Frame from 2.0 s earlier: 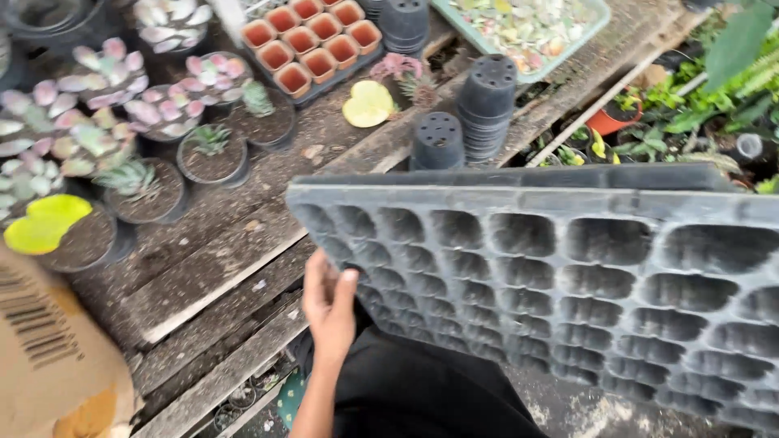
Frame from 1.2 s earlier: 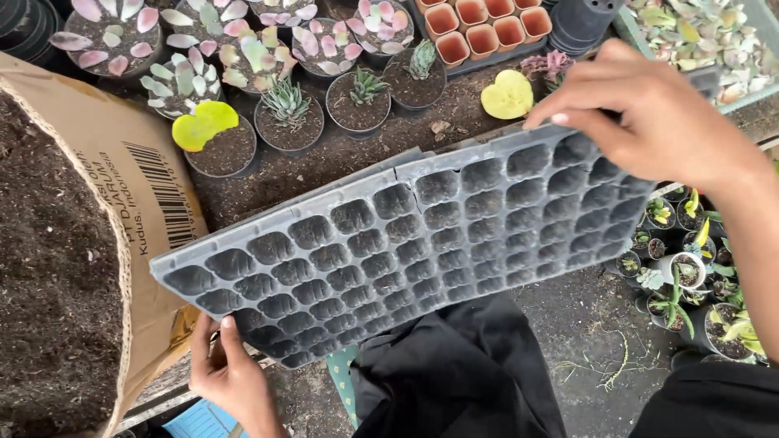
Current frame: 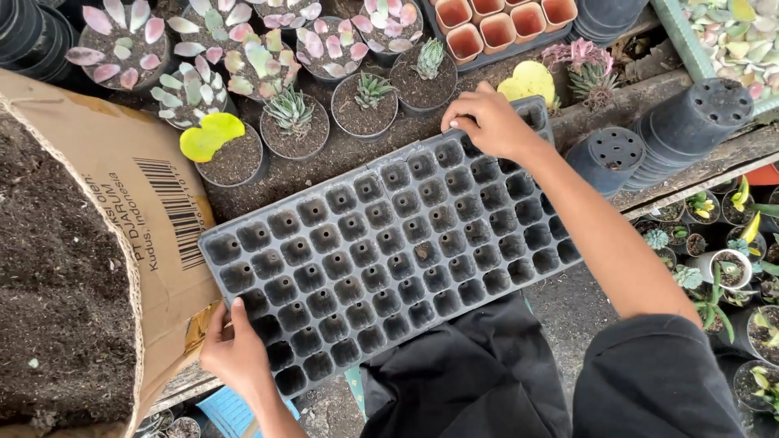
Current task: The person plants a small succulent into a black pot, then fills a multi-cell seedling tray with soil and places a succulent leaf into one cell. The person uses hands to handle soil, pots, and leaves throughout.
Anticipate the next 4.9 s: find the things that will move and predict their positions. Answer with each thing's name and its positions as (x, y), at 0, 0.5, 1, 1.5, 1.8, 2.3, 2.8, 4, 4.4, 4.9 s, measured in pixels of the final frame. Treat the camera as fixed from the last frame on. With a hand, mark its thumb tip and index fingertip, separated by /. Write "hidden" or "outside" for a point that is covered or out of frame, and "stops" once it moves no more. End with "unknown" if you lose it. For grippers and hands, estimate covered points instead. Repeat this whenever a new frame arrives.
black multi-cell seedling tray: (389, 247) (391, 243) (394, 239) (390, 237) (391, 226) stops
left hand: (236, 305)/(227, 302) (246, 311)/(254, 319) (239, 306)/(243, 314) (233, 300)/(233, 308) (236, 295)/(238, 301) (242, 290)/(239, 295) (243, 310)/(254, 313) (249, 325)/(243, 321) (356, 237)/(322, 195) (364, 206)/(344, 170)
right hand: (452, 120)/(444, 131) (458, 114)/(446, 121) (546, 201)/(565, 182) (571, 222)/(574, 234) (573, 203)/(575, 215) (574, 206)/(576, 208) (576, 220)/(570, 229) (576, 233)/(570, 233) (455, 213)/(457, 180) (397, 195)/(380, 161)

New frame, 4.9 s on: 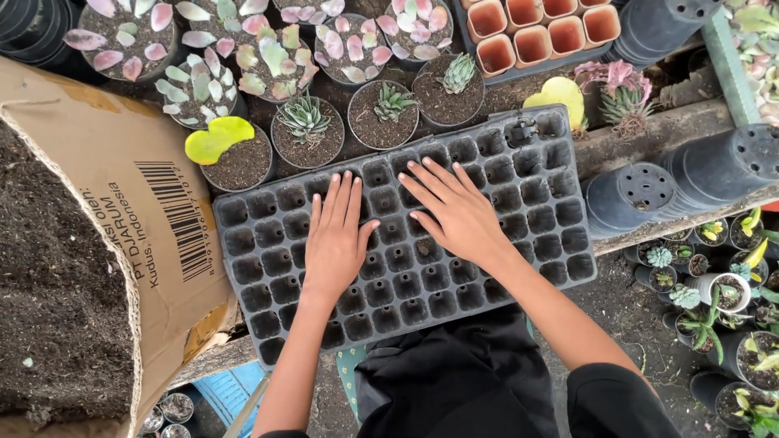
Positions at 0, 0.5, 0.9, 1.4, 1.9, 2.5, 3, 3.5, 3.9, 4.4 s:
clump of dark soil: hidden hidden hidden hidden hidden hidden hidden (22, 297) (16, 284) (142, 210)
left hand: (377, 221)/(359, 181) (365, 224)/(358, 187) (365, 233)/(354, 196) (315, 275)/(318, 252) (14, 296)/(30, 249) outside outside/(28, 277) outside outside outside/(23, 259)
right hand: (413, 213)/(398, 176) (413, 211)/(400, 177) (412, 216)/(401, 181) (421, 276)/(406, 264) (20, 329)/outside (83, 326)/(32, 299) (105, 318)/(117, 323) (33, 317)/(5, 326) (17, 309)/(0, 307) (137, 232)/(114, 219)

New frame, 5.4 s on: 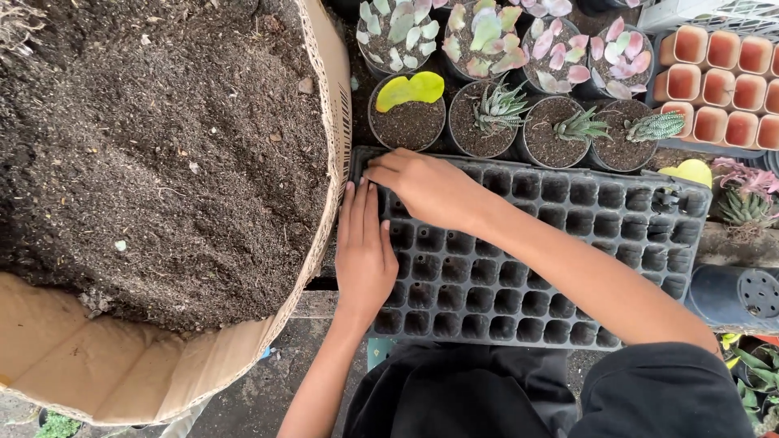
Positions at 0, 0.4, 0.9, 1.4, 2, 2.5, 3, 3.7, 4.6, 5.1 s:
clump of dark soil: hidden hidden hidden hidden hidden (213, 230) (352, 161) (363, 170) hidden hidden
left hand: (383, 221)/(375, 187) (380, 223)/(375, 191) (382, 236)/(377, 201) (244, 250)/(217, 214) (181, 265)/(149, 229) (155, 261)/(126, 226) (356, 299)/(368, 267) (372, 224)/(363, 186) (372, 224)/(367, 191) (383, 248)/(376, 209)
right hand: (392, 182)/(370, 176) (379, 201)/(362, 171) (406, 172)/(375, 160) (265, 240)/(246, 204) (262, 245)/(240, 237) (218, 235)/(217, 241) (326, 180)/(313, 170) (370, 176)/(356, 162) (372, 210)/(363, 174) (383, 218)/(373, 189)

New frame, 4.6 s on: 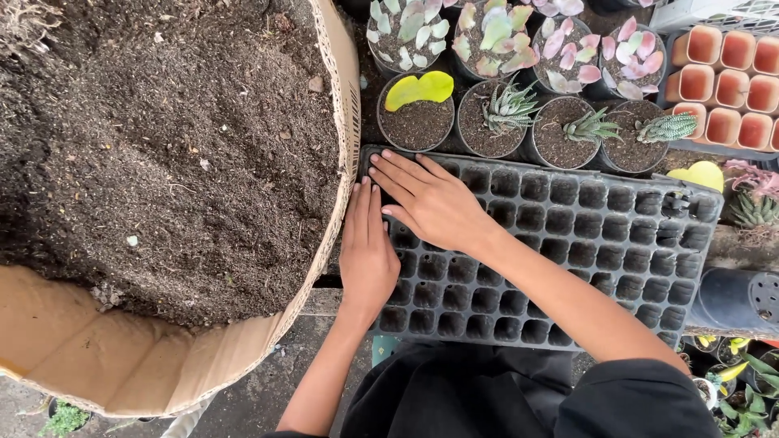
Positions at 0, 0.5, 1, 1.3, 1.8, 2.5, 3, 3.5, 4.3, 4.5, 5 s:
clump of dark soil: hidden hidden hidden hidden hidden (363, 165) (395, 158) (410, 146) hidden hidden hidden
left hand: (381, 222)/(377, 189) (392, 246)/(386, 208) (212, 276)/(171, 238) (211, 278)/(195, 236) (158, 276)/(143, 237) (365, 296)/(389, 271) (386, 224)/(396, 199) (406, 204)/(386, 165) (412, 202)/(382, 160) (417, 205)/(388, 162) (403, 229)/(382, 189)
right hand: (382, 209)/(372, 173) (393, 217)/(383, 188) (239, 278)/(227, 231) (258, 260)/(243, 244) (238, 251)/(246, 267) (340, 187)/(329, 174) (388, 163)/(379, 147) (397, 152)/(386, 146) (185, 237)/(178, 236) (222, 235)/(204, 227) (460, 224)/(439, 203)

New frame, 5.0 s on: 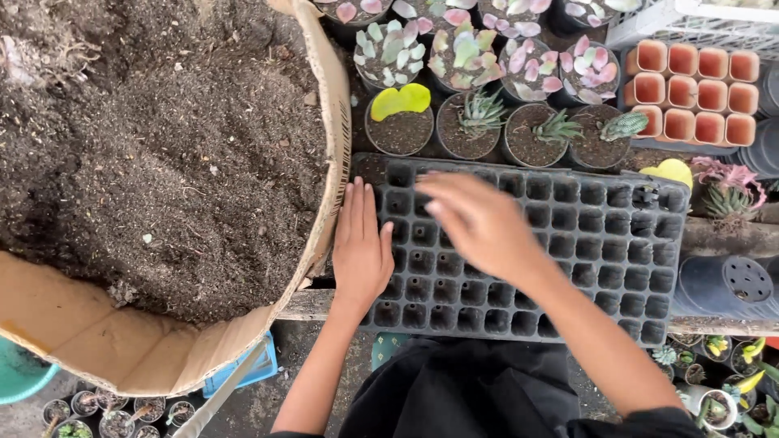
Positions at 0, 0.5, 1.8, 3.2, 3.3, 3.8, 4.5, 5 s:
left hand: (390, 223)/(369, 186) (381, 225)/(367, 193) (370, 227)/(356, 192) (637, 274)/(696, 275) (673, 278)/(724, 279) outside outside outside
right hand: (434, 206)/(416, 189) (378, 214)/(372, 178) (363, 219)/(356, 179) outside outside outside outside outside

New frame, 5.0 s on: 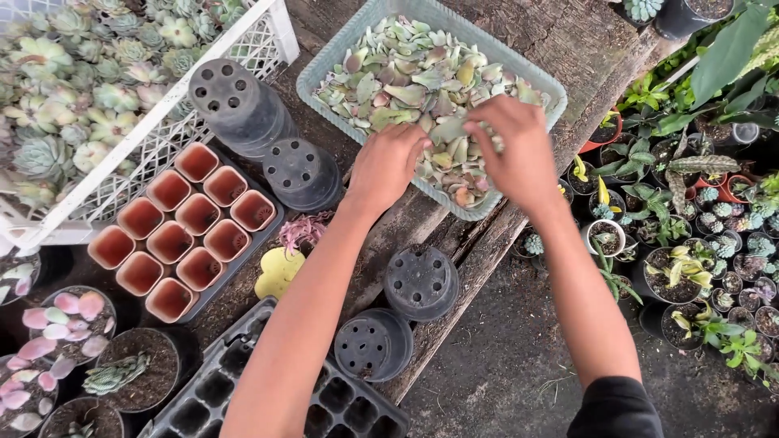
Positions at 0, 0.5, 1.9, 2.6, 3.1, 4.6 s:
pale green succulent leaf: (449, 128) (448, 253) outside outside outside outside
left hand: (426, 141)/(425, 146) (375, 292)/(380, 306) outside outside outside outside
right hand: (467, 124)/(464, 124) (483, 243)/(461, 247) outside outside outside outside

